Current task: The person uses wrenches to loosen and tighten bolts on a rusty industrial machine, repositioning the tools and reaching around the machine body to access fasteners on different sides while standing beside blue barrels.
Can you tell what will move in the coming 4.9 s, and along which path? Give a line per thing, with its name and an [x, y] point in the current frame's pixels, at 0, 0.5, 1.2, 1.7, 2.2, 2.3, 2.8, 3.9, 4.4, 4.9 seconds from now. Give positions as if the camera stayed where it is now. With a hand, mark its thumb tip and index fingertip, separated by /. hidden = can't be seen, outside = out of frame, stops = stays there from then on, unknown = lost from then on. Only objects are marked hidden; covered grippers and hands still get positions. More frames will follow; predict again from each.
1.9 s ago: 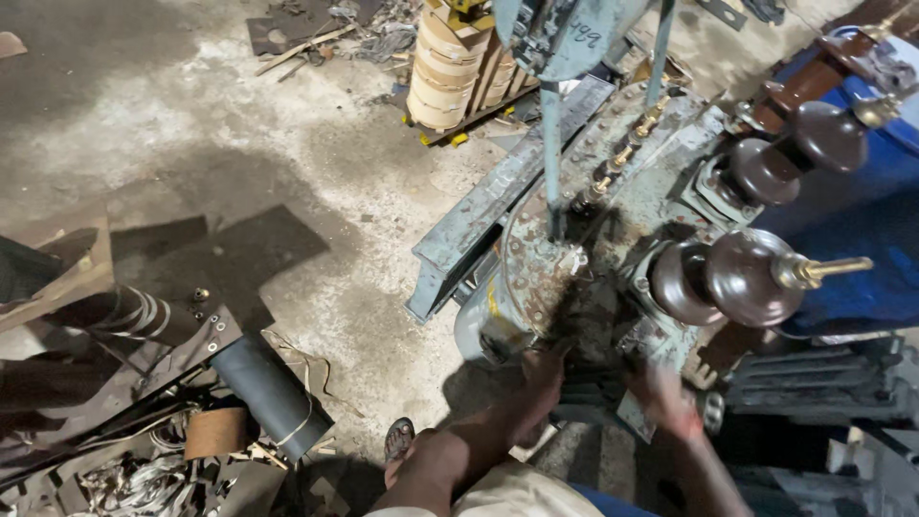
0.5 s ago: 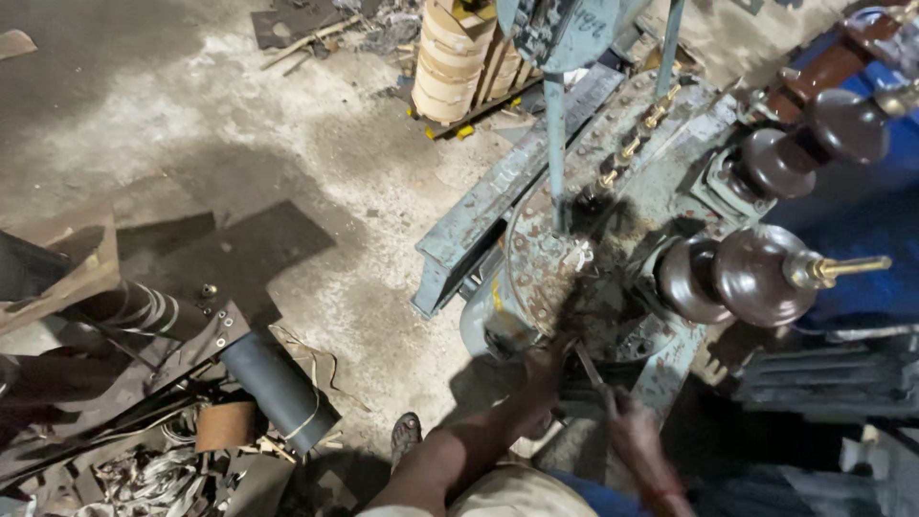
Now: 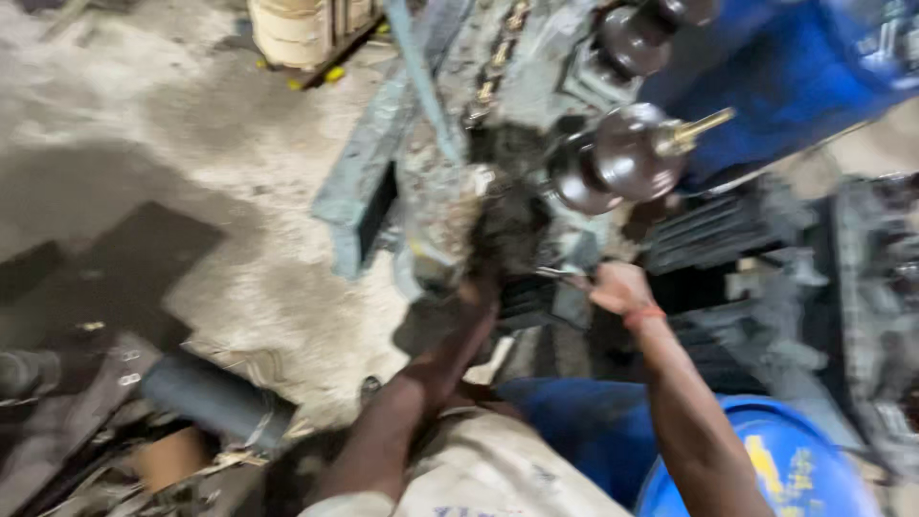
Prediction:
long steel ring wrench: [560, 274] [544, 269] [526, 342] [560, 276] [541, 342] [563, 315] [555, 294] [503, 322] [541, 288] [504, 325]
left hand: [486, 261]/[486, 268] [487, 263]/[485, 278] [503, 257]/[505, 267] [499, 261]/[494, 273] [506, 271]/[502, 284] [503, 270]/[498, 285] [496, 257]/[495, 274] [494, 284]/[497, 250] [486, 257]/[483, 287] [487, 274]/[486, 245]
right hand: [581, 293]/[597, 294] [577, 280]/[586, 273] [539, 390]/[550, 391] [570, 282]/[605, 278] [555, 380]/[569, 384] [582, 339]/[599, 337] [563, 312]/[588, 305] [519, 345]/[539, 364] [557, 297]/[581, 295] [508, 356]/[540, 352]

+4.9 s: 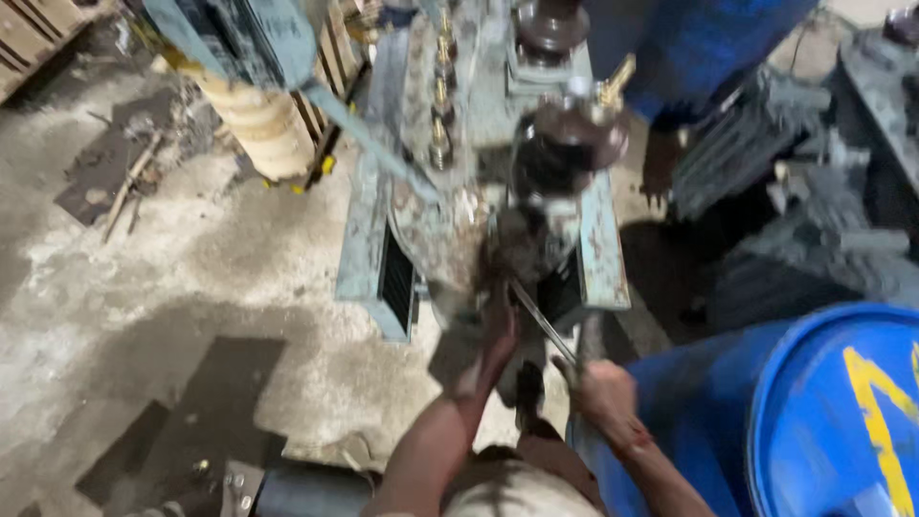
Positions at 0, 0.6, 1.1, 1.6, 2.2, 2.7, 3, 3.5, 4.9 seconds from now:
long steel ring wrench: [549, 330] [579, 271] [582, 282] [574, 285] [569, 272] [564, 277] [541, 331] [614, 284] [585, 338]
left hand: [511, 289]/[500, 262] [500, 277]/[498, 274] [504, 287]/[507, 293] [495, 275]/[504, 274] [499, 287]/[503, 297] [480, 259]/[504, 272] [497, 286]/[510, 295] [528, 318]/[529, 321] [546, 312]/[549, 305]
right hand: [564, 360]/[595, 344] [613, 291]/[627, 290] [599, 300]/[640, 286] [602, 318]/[618, 314] [600, 277]/[600, 259] [582, 289]/[610, 288] [552, 364]/[573, 378] [572, 286]/[578, 284] [567, 300]/[573, 308]

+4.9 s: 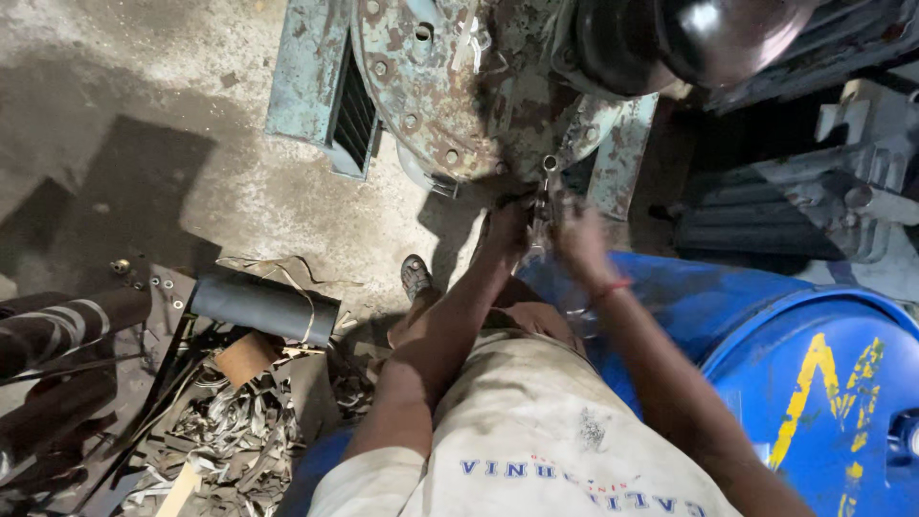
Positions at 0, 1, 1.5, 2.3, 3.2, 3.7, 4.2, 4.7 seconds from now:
long steel ring wrench: [564, 237] [655, 159] [615, 213] [651, 142] [620, 205] [550, 240] [656, 161] [647, 115]
small steel spanner: [540, 223] [542, 213] [543, 213] [544, 207] [541, 210] [537, 220] [547, 199] [547, 197]
left hand: [531, 194]/[537, 187] [543, 190]/[545, 188] [541, 187]/[539, 180] [542, 185]/[548, 184] [542, 179]/[540, 179] [558, 183]/[552, 192] [546, 182]/[546, 176] [551, 178]/[550, 175]
right hand: [561, 191]/[563, 199] [610, 175]/[612, 168] [585, 193]/[586, 188] [608, 162]/[608, 153] [580, 179]/[582, 175] [572, 186]/[575, 179] [599, 182]/[597, 178] [619, 160]/[614, 149]

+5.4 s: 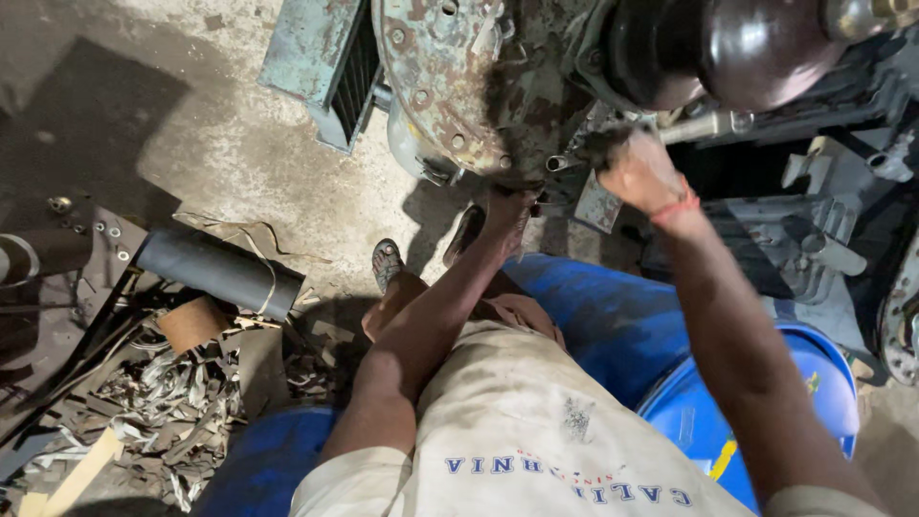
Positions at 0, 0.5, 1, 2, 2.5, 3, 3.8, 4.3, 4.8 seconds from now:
long steel ring wrench: [649, 141] [654, 146] [618, 219] [585, 234] [649, 140] [656, 153] [651, 171] [660, 161] [560, 255]
small steel spanner: [536, 201] [539, 201] [540, 204] [543, 203] [542, 199] [544, 199] [543, 201] [538, 200] [522, 218]
left hand: [541, 184]/[538, 179] [542, 185]/[543, 182] [541, 183]/[543, 180] [545, 185]/[542, 179] [544, 184]/[541, 181] [547, 183]/[543, 178] [548, 185]/[543, 179] [549, 176]/[542, 189] [545, 166]/[544, 170]
right hand: [603, 169]/[605, 163] [606, 176]/[601, 171] [588, 198]/[588, 192] [583, 186]/[584, 189] [607, 180]/[616, 180] [620, 179]/[613, 175] [600, 181]/[594, 172] [605, 171]/[602, 168] [554, 189]/[562, 185]

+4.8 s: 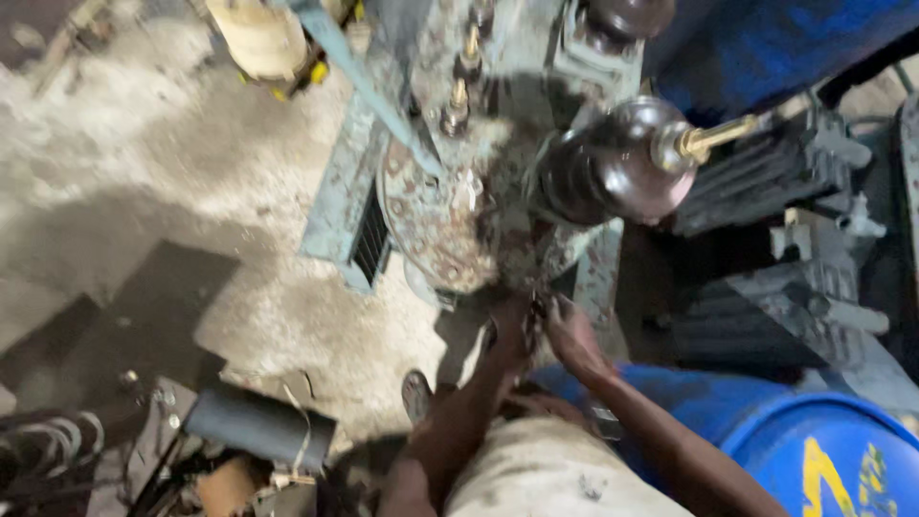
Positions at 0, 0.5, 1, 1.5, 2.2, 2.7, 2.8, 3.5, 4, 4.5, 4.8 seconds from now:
long steel ring wrench: [572, 359] [568, 334] [616, 270] [613, 246] [612, 275] [605, 241] [611, 269] [579, 322] [606, 254] [604, 240] [554, 343]
small steel spanner: [530, 330] [531, 312] [533, 302] [525, 297] hidden hidden hidden hidden [520, 300] [520, 298] [521, 317]
left hand: [539, 281]/[540, 285] [527, 268]/[530, 282] [530, 266]/[530, 281] [528, 266]/[527, 286] [529, 267]/[532, 285] [527, 266]/[529, 282] [526, 269]/[528, 284] [527, 276]/[529, 288] [530, 266]/[532, 277] [527, 264]/[529, 273] [525, 274]/[529, 281]
right hand: [551, 299]/[558, 295] [556, 299]/[557, 302] [573, 272]/[581, 269] [578, 270]/[579, 261] [554, 274]/[564, 271] [567, 267]/[578, 259] [555, 272]/[571, 268] [551, 299]/[553, 289] [562, 265]/[564, 259] [569, 260]/[579, 252] [546, 313]/[545, 310]

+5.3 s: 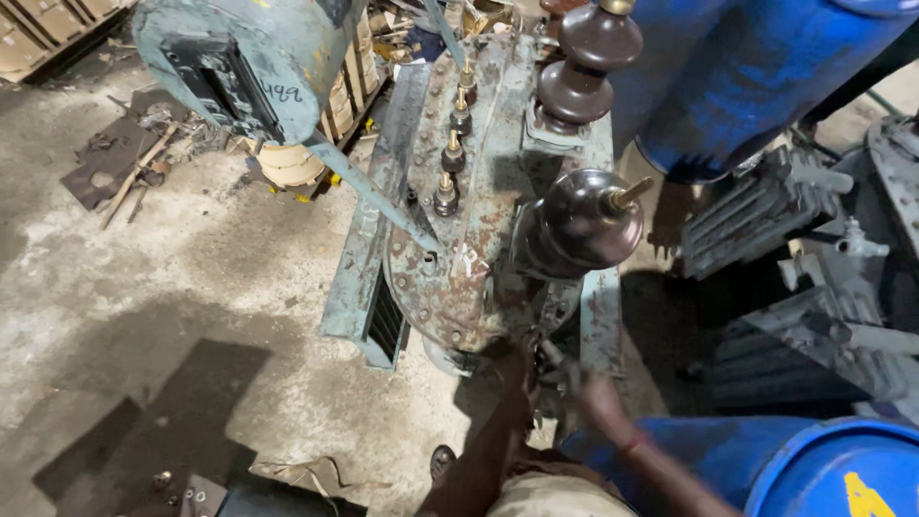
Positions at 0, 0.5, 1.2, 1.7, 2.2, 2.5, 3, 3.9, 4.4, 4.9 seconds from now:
long steel ring wrench: [582, 388] [613, 326] [603, 341] [602, 368] [596, 316] [609, 342] [609, 353] [609, 341] [596, 369] [602, 331]
right hand: [564, 354]/[574, 359] [573, 328]/[577, 317] [573, 333]/[576, 330] [617, 392]/[639, 396] [624, 331]/[655, 315] [622, 358]/[659, 358] [640, 368]/[655, 364] [628, 362]/[662, 357] [604, 398]/[627, 405] [619, 346]/[659, 339]

